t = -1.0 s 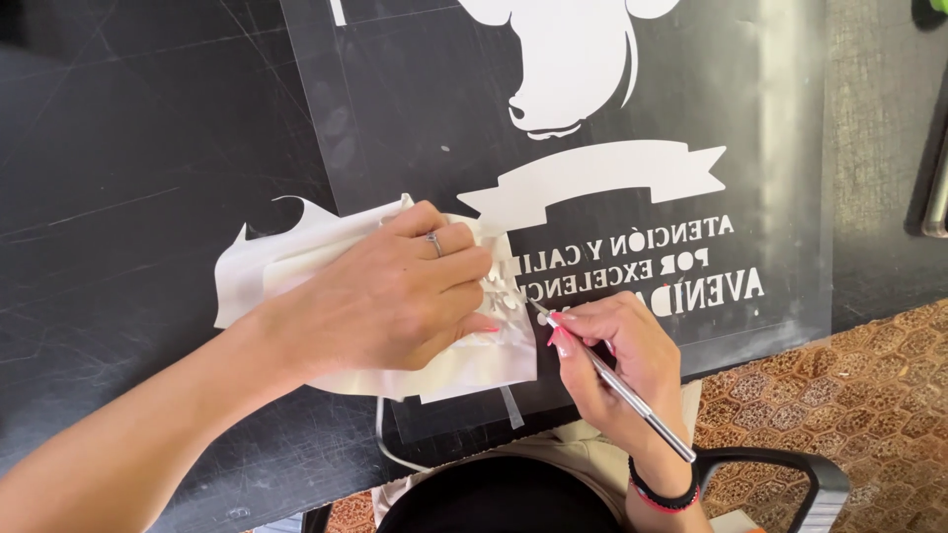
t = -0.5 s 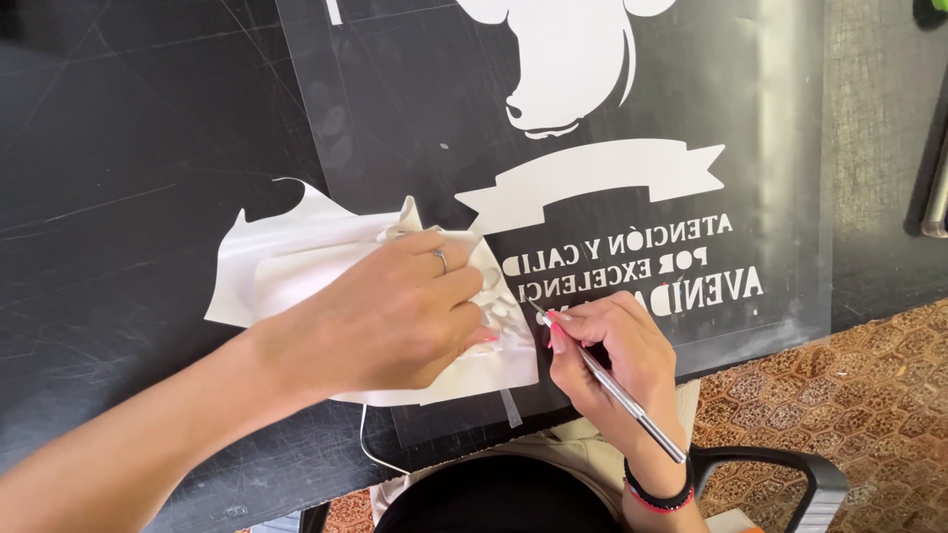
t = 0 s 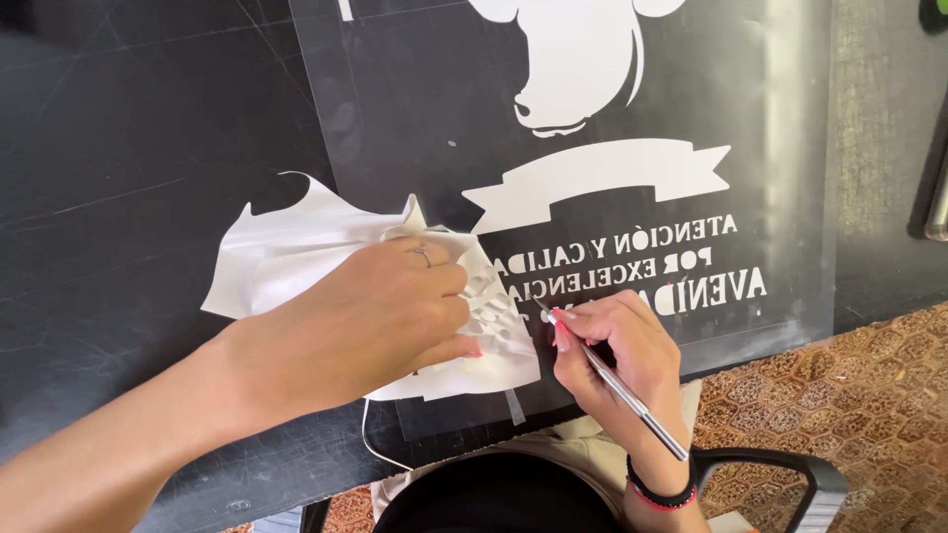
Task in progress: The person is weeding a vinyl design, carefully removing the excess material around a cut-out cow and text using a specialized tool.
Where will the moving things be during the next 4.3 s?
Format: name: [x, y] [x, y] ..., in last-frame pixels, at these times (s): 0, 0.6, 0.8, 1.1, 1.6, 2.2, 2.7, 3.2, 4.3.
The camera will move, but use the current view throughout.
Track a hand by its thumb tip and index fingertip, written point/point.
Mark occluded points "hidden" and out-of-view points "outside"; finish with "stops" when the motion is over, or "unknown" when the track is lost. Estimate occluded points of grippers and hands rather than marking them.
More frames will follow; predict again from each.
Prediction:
silver craft knife: [610, 378] [614, 379] [613, 377] [614, 378] [756, 339] [681, 410] [590, 345] [603, 338] hidden
white excess vinyl piece: [370, 289] [360, 279] [358, 278] [354, 275] [346, 274] [349, 268] [346, 275] [331, 288] [337, 285]
left hand: [482, 353]/[405, 344] [449, 336]/[389, 333] [441, 330]/[373, 335] [423, 327]/[364, 332] [369, 304]/[413, 318] [457, 295]/[475, 329] [469, 296]/[440, 343] [404, 302]/[436, 337] [475, 249]/[447, 251]
right hand: [562, 326]/[566, 337] [560, 325]/[569, 336] [563, 325]/[569, 335] [563, 325]/[567, 332] [773, 303]/[744, 293] [616, 334]/[614, 298] [553, 301]/[548, 272] [558, 299]/[560, 270] [704, 514]/outside

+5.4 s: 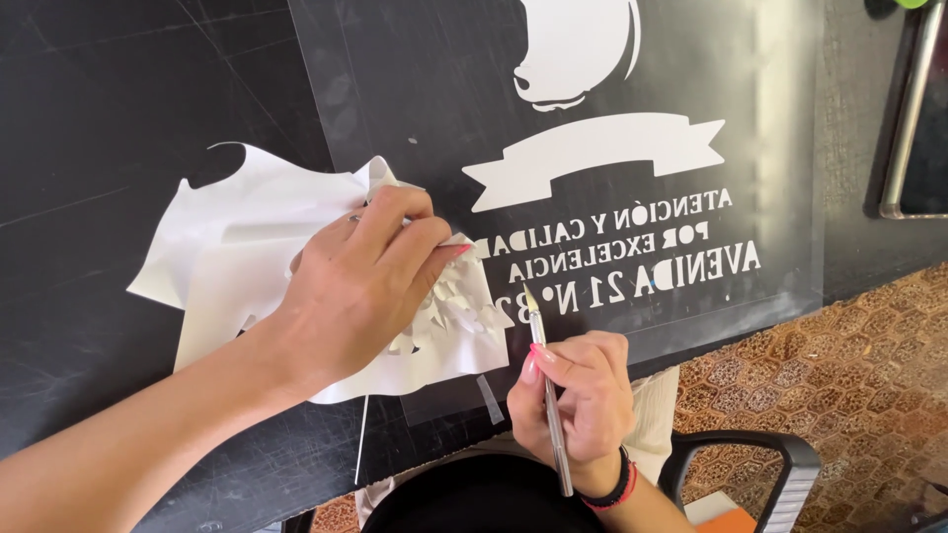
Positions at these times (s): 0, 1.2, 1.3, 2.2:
silver craft knife: [550, 397] [571, 292] stops
white excess vinyl piece: [318, 278] [301, 326] [295, 342] [266, 390]
left hand: [459, 237]/[435, 242] [332, 316]/[370, 340] [334, 325]/[369, 347] [274, 388]/[309, 378]
right hand: [540, 357]/[541, 358] [545, 277]/[535, 243] [566, 275]/[539, 244] [548, 278]/[536, 256]

